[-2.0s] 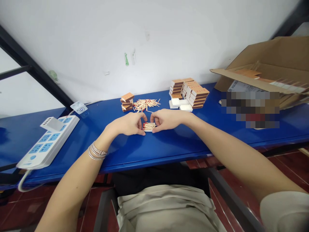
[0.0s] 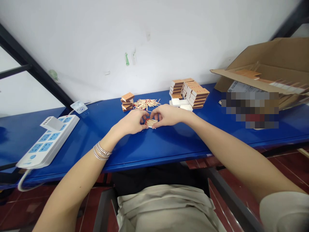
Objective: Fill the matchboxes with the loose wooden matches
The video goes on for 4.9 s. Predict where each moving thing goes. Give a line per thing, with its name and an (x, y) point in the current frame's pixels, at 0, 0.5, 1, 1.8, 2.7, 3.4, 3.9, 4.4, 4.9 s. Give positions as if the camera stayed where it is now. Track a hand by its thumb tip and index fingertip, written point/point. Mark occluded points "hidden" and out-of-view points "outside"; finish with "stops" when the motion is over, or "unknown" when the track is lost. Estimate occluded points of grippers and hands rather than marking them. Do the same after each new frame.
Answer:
white matchbox tray with matches: (151, 124) (152, 123) (152, 122) (152, 119) (152, 119) (149, 113) (147, 112) (146, 113) (146, 114)
left hand: (149, 127)/(150, 119) (149, 131)/(148, 116) (150, 131)/(148, 120) (150, 125)/(148, 119) (151, 125)/(148, 119) (149, 120)/(145, 113) (147, 109)/(148, 109) (147, 108)/(147, 111) (145, 109)/(148, 111)
right hand: (152, 129)/(152, 122) (153, 128)/(152, 120) (154, 129)/(152, 120) (158, 119)/(153, 115) (156, 115)/(153, 115) (150, 118)/(148, 107) (148, 115)/(146, 109) (145, 114)/(144, 111) (147, 113)/(145, 112)

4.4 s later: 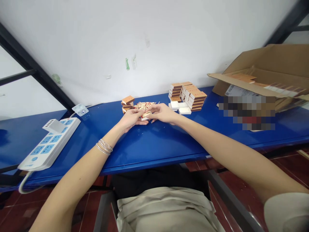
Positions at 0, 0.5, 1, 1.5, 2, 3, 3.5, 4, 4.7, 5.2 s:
left hand: (147, 110)/(147, 113) (145, 111)/(148, 114) (144, 110)/(147, 111) (145, 111)/(148, 112) (145, 109)/(148, 110) (151, 117)/(148, 112) (149, 123)/(145, 110) stops
right hand: (145, 117)/(144, 113) (147, 116)/(145, 114) (147, 114)/(148, 114) (148, 114)/(151, 114) (149, 118)/(147, 109) (150, 117)/(148, 109) (150, 116)/(148, 108) (151, 117)/(148, 109) (151, 118)/(149, 110) (152, 121)/(149, 114)

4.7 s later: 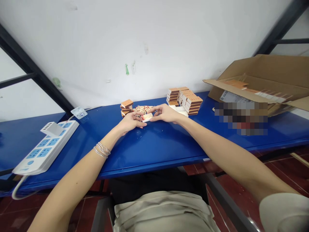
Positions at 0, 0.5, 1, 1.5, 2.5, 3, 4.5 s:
white matchbox tray with matches: (147, 117) (147, 119) (148, 122) (150, 122) (150, 125) stops
right hand: (150, 121)/(147, 113) (151, 125)/(148, 118) (151, 128)/(148, 121) (154, 128)/(151, 121) (153, 122)/(153, 122) (152, 127)/(151, 122) (146, 122)/(148, 119)

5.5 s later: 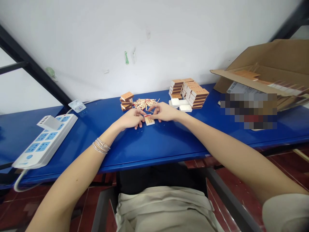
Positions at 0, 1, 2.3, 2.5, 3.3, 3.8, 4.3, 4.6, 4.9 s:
white matchbox tray with matches: (150, 121) (150, 119) (157, 117) (157, 116) (152, 120) (151, 117) (151, 110) (149, 106) (149, 106)
orange matchbox sleeve: (127, 96) (127, 96) (145, 119) (142, 122) (139, 121) (139, 115) (140, 111) (138, 107) (138, 107)
left hand: (146, 120)/(148, 118) (146, 121)/(139, 116) (146, 125)/(141, 119) (144, 129)/(137, 120) (142, 114)/(138, 116) (139, 108)/(138, 111) (139, 105)/(140, 108) (136, 102)/(139, 106) (136, 100)/(138, 106)
right hand: (147, 119)/(148, 113) (150, 127)/(149, 115) (159, 123)/(157, 115) (159, 122)/(157, 114) (154, 128)/(152, 119) (152, 124)/(151, 116) (151, 116)/(151, 108) (149, 111)/(146, 103) (149, 109)/(145, 105)

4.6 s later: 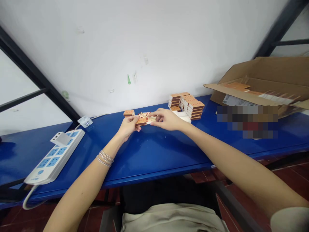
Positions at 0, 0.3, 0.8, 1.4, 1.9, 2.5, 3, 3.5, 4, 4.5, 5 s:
orange matchbox sleeve: (141, 121) (141, 121) (141, 121) (141, 121) (142, 120) (146, 125) (144, 119) (154, 110) (151, 117) (173, 102) (175, 100)
left hand: (139, 116)/(142, 120) (139, 115)/(141, 120) (138, 116)/(142, 119) (139, 113)/(142, 118) (142, 114)/(144, 116) (146, 114)/(152, 119) (140, 112)/(145, 112) (142, 114)/(142, 112) (151, 123)/(148, 115) (152, 127)/(149, 115) (153, 129)/(151, 118)
right hand: (151, 124)/(148, 117) (151, 122)/(147, 119) (151, 122)/(148, 121) (149, 124)/(145, 122) (148, 125)/(144, 114) (151, 129)/(152, 120) (149, 126)/(146, 116) (156, 116)/(157, 109) (155, 122)/(152, 113) (173, 106)/(172, 100) (176, 105)/(176, 104)

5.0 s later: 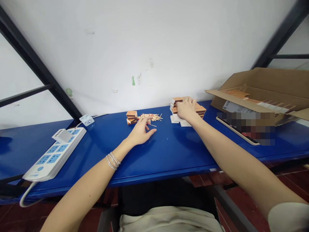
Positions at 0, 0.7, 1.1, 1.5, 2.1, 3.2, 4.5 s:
red-tipped wooden match: (153, 126) (153, 126) (153, 126) (152, 126) (148, 133) stops
red-tipped wooden match: hidden hidden hidden hidden hidden (150, 121) (150, 138)
left hand: (155, 130)/(153, 119) (138, 116)/(136, 110) (136, 117)/(129, 109) (136, 116)/(131, 109) (142, 126)/(141, 126) (148, 126)/(146, 126) (141, 126)/(140, 125)
right hand: (178, 108)/(178, 107) (187, 103)/(184, 101) (163, 123)/(160, 117) (155, 127)/(156, 126) (153, 134)/(152, 134) (152, 123)/(151, 124) (152, 132)/(151, 132)

